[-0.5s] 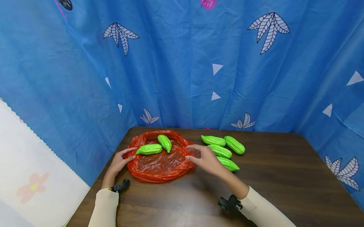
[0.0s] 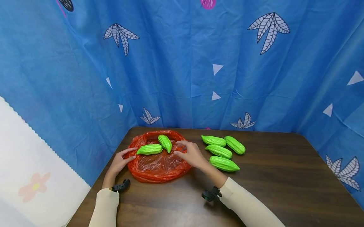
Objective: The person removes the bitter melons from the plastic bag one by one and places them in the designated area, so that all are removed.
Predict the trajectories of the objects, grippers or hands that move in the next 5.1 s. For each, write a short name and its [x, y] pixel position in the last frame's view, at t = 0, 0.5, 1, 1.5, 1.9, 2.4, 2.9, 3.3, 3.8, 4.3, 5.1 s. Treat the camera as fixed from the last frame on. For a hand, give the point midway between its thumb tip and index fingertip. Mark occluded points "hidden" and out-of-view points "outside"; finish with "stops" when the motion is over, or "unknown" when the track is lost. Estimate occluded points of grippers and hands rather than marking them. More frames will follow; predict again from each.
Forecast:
right hand: [174, 148] [169, 144] [165, 143] [165, 142] [165, 142] [165, 143] [167, 143] [167, 143] [169, 143] stops

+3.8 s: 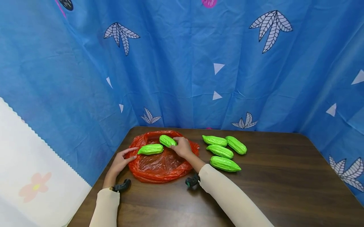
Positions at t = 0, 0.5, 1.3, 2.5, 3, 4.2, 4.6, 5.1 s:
green bitter melon: [168, 141] [168, 142] [168, 142] [177, 149] [184, 152] [201, 157] [207, 158] [216, 157]
right hand: [170, 143] [170, 143] [171, 143] [181, 152] [188, 154] [208, 161] [214, 162] [223, 161]

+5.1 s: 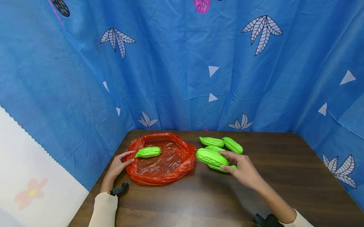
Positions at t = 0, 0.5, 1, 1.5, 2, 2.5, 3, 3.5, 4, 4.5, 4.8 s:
green bitter melon: [212, 158] [223, 159] [233, 159] [239, 156] [243, 157] [244, 159] [245, 161] stops
right hand: [220, 162] [231, 163] [241, 163] [247, 161] [252, 161] [253, 164] [253, 165] [254, 166] [253, 166] [251, 167] [250, 168]

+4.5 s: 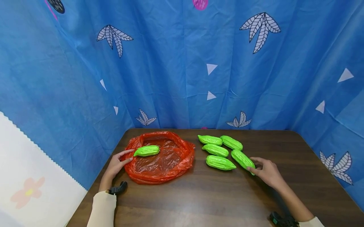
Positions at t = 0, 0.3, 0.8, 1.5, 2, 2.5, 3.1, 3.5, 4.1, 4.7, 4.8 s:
right hand: [249, 165] [249, 165] [247, 166] [246, 166] [248, 164] [249, 161] [232, 155] [216, 157] [194, 156] [174, 155] [171, 155]

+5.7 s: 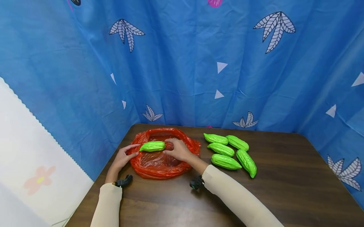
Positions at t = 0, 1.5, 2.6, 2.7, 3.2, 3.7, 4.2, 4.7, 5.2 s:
green bitter melon: [153, 146] [153, 146] [155, 146] [155, 145] [157, 144] [159, 144] [163, 148] [169, 151] [176, 155]
right hand: [163, 147] [157, 146] [158, 146] [159, 146] [161, 145] [164, 146] [169, 149] [174, 152] [183, 157]

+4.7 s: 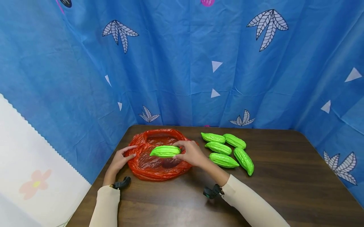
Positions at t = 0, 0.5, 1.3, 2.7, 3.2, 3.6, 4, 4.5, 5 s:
green bitter melon: [166, 151] [174, 155] [185, 164] [207, 174] [212, 174] [216, 175] stops
right hand: [171, 152] [180, 157] [192, 166] [214, 178] [220, 178] [223, 178] [225, 178] stops

